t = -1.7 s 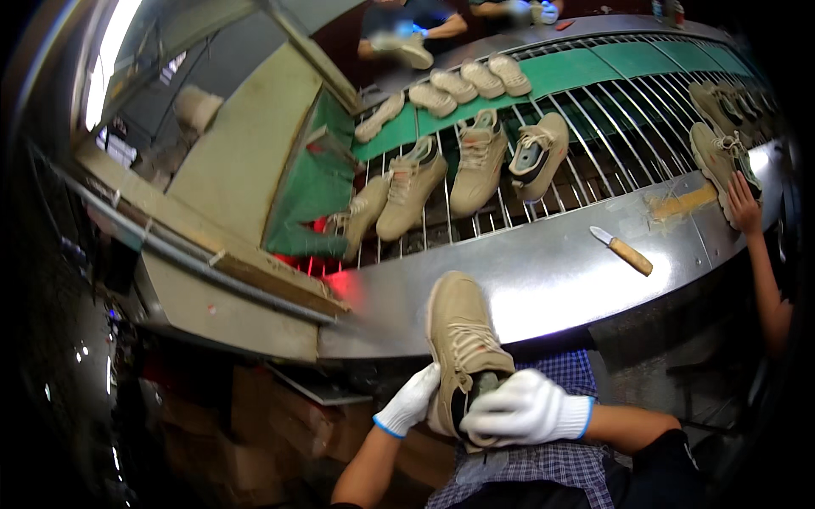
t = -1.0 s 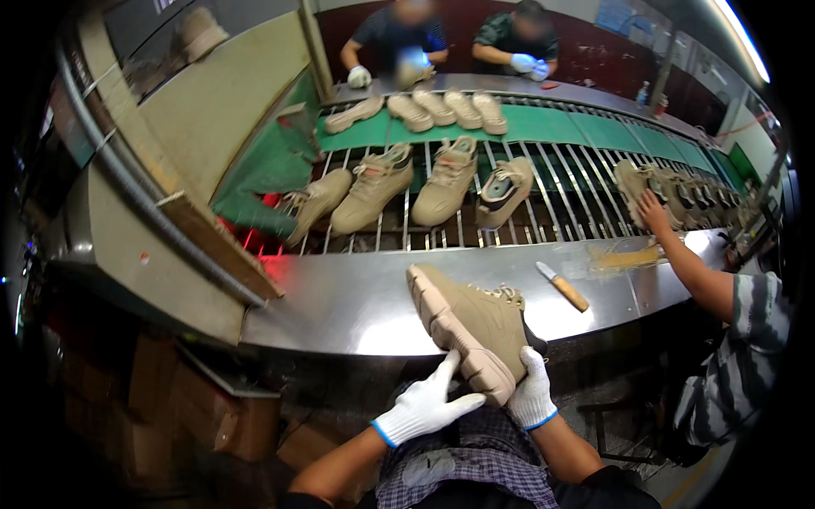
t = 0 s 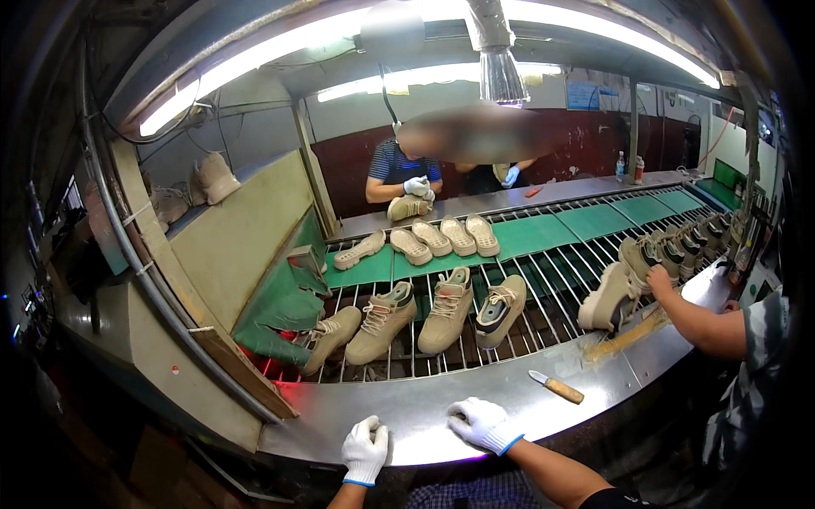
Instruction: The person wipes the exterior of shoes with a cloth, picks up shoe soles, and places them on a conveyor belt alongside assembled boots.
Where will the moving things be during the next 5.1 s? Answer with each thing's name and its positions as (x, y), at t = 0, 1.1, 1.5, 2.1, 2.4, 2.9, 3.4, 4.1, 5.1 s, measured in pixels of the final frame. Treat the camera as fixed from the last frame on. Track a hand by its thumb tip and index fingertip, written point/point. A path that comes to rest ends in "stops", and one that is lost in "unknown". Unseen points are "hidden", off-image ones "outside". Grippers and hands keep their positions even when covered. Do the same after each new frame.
left hand: (385, 428)/(376, 421) (378, 428)/(370, 423) (377, 427)/(370, 421) (382, 422)/(375, 416) (378, 422)/(372, 416) (375, 423)/(370, 418) (374, 421)/(369, 415) (368, 424)/(363, 419) (432, 290)/(423, 282)
right hand: (452, 418)/(455, 412) (448, 360)/(447, 358) (446, 361)/(445, 360) (528, 447)/(495, 454) (515, 459)/(480, 463) (527, 475)/(487, 475) (528, 489)/(485, 485) (538, 507)/(496, 501) (400, 367)/(402, 364)

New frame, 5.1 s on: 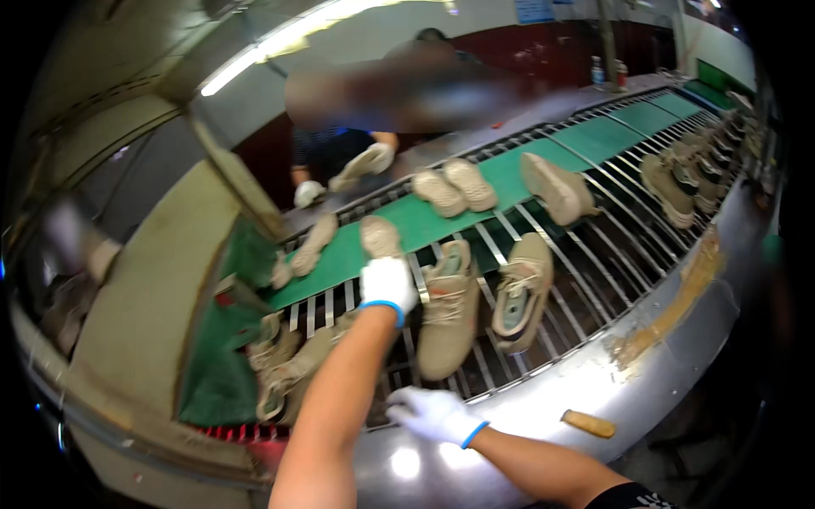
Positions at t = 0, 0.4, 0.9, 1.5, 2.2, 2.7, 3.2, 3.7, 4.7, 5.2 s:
beige rubber sole: (381, 242) (386, 248) (416, 365) (443, 347) (430, 350) (407, 396) (357, 478) stops
beige rubber sole: (313, 244) (313, 244) (313, 244) (313, 244) (356, 261) (270, 459) (275, 492) stops
tan lace-up shoe upper: (361, 348) (361, 348) (361, 348) (361, 348) (361, 348) (361, 348) (361, 348) (366, 348) (405, 486) (547, 505)
left hand: (411, 286)/(397, 278) (411, 266)/(395, 255) (421, 451)/(416, 434) (349, 290)/(339, 288) (350, 265)/(350, 265) outside (348, 500)/(334, 489) (344, 483)/(339, 474) outside (473, 504)/(453, 468)
right hand: (392, 411)/(396, 399) (383, 410)/(383, 402) (425, 351)/(412, 338) (465, 337)/(458, 326) (445, 337)/(436, 331) (424, 367)/(428, 342) (403, 464)/(406, 444) (372, 341)/(375, 298) (444, 484)/(463, 483) (570, 493)/(534, 497)

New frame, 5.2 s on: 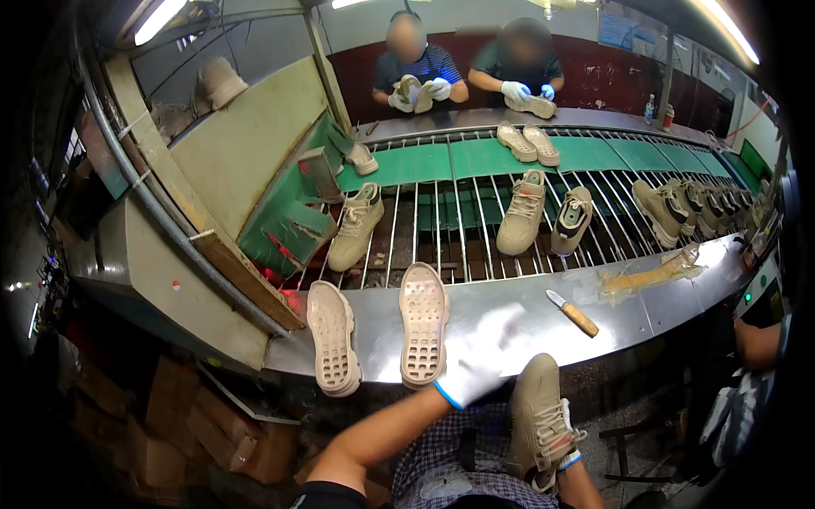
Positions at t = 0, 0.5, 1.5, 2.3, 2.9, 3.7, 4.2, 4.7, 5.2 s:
beige rubber sole: (423, 323) (436, 328) (520, 378) (519, 379) (510, 330) (437, 367) (441, 377) (434, 382) (440, 384)
tan lace-up shoe upper: (541, 417) (530, 400) (517, 444) (515, 444) (504, 400) (448, 439) (440, 436) stops
left hand: (526, 345)/(516, 308) (422, 270)/(427, 260) (505, 380)/(519, 365) (505, 382)/(519, 366) (514, 358)/(499, 310) (449, 390)/(421, 352) (431, 379)/(422, 356) stops
right hand: (566, 403)/(535, 404) (561, 377)/(521, 380) (549, 425)/(519, 423) (543, 423)/(511, 424) (537, 386)/(508, 389) (458, 371)/(453, 352) (493, 414)/(483, 377) (473, 402)/(465, 371) (478, 401)/(466, 367)

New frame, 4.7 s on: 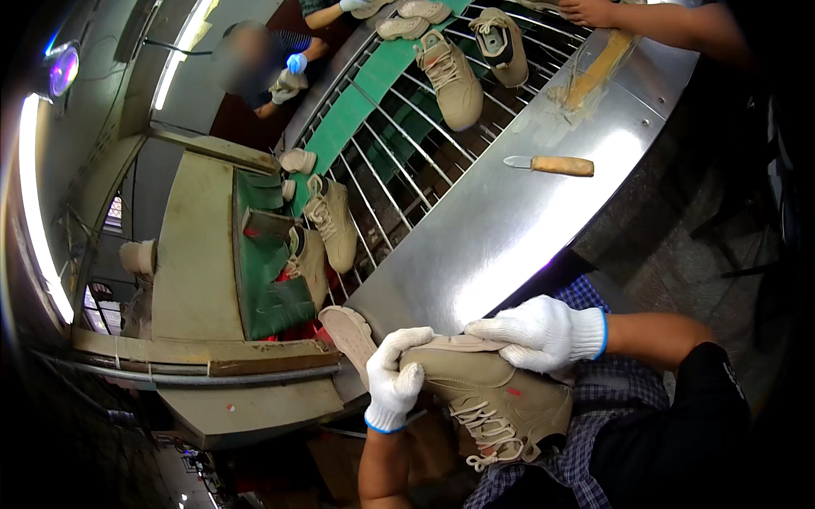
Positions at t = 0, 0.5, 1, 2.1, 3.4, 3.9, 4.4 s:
beige rubber sole: (458, 342) (464, 341) (456, 348) (426, 345) (490, 330) (502, 312) (479, 316)
tan lace-up shoe upper: (494, 397) (494, 398) (495, 398) (492, 409) (529, 378) (528, 384) (508, 378)
left hand: (425, 364)/(423, 333) (428, 370)/(426, 334) (423, 371)/(422, 336) (401, 355)/(408, 336) (495, 355)/(481, 310) (502, 374)/(484, 329) (481, 343)/(476, 333)
right hand: (507, 346)/(473, 322) (510, 343)/(470, 319) (512, 357)/(460, 341) (459, 396)/(426, 323) (522, 331)/(492, 281) (527, 327)/(506, 285) (492, 329)/(462, 236)

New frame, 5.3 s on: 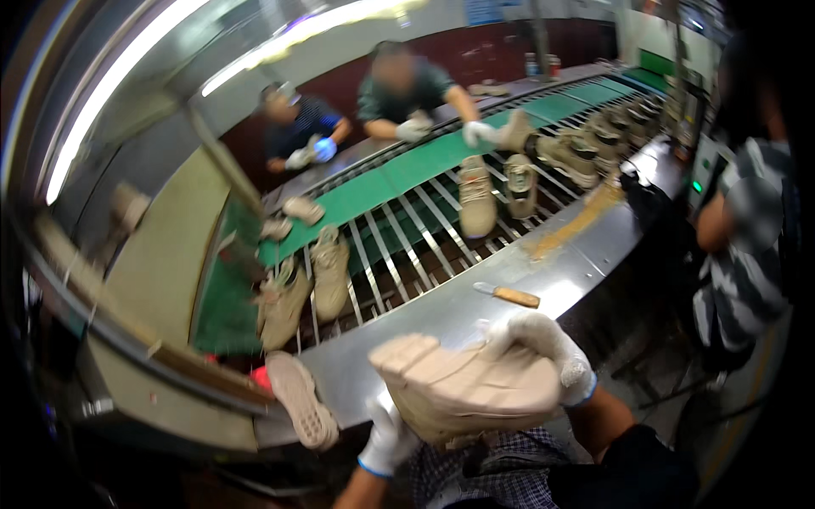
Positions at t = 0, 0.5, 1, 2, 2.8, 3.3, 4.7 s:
beige rubber sole: (461, 379) (489, 422) (491, 437) (491, 426) (402, 330) (388, 324) (396, 310)
tan lace-up shoe upper: (469, 420) (476, 391) (470, 390) (470, 399) (413, 361) (407, 350) (403, 341)
wooden-handled knife: (508, 294) (508, 294) (508, 294) (508, 294) (485, 294) (467, 294) (401, 357)
left hand: (364, 398)/(423, 370) (465, 358)/(477, 366) (487, 460)/(468, 429) (492, 448)/(460, 419) (362, 364)/(348, 363) (416, 383)/(357, 362) (403, 374)/(365, 339)
right hand: (546, 403)/(504, 314) (500, 443)/(507, 382) (492, 462)/(489, 415) (502, 447)/(486, 393) (474, 300)/(470, 283) (483, 295)/(485, 281) (405, 363)/(422, 352)

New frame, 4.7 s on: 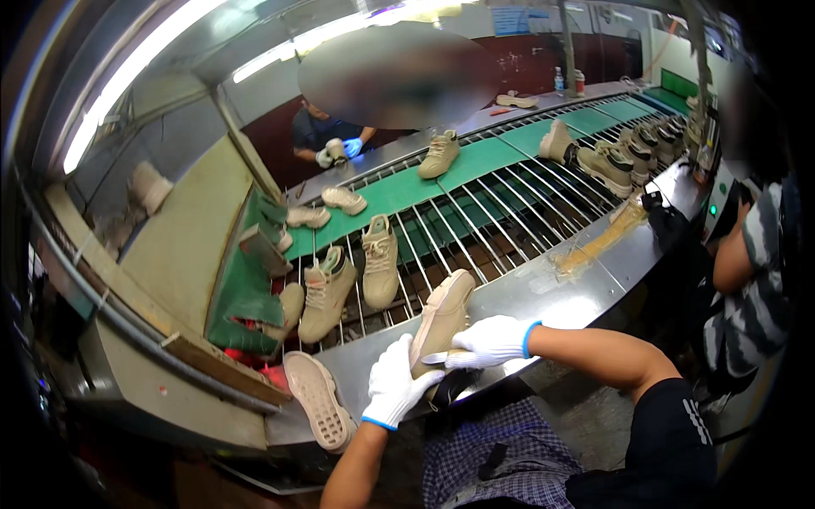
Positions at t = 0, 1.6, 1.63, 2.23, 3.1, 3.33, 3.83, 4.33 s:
beige rubber sole: (439, 309) (461, 312) (458, 312) (458, 312) (461, 317) (458, 317) (447, 328) (442, 334)
tan lace-up shoe upper: (444, 341) (477, 341) (474, 342) (472, 344) (479, 351) (474, 351) (463, 351) (460, 357)
wooden-handled knife: (446, 356) (481, 322) (478, 329) (473, 343) (483, 334) (479, 338) (496, 325) (484, 319)
left hand: (441, 374)/(405, 337) (477, 357)/(449, 330) (474, 356)/(447, 331) (467, 358)/(445, 324) (473, 358)/(450, 337) (468, 354)/(448, 336) (458, 368)/(434, 327) (448, 384)/(437, 350)
right hand: (450, 361)/(463, 353) (482, 338)/(500, 328) (477, 346)/(496, 337) (476, 345)/(498, 339) (491, 336)/(510, 327) (488, 345)/(509, 331) (504, 335)/(523, 319) (493, 331)/(512, 316)

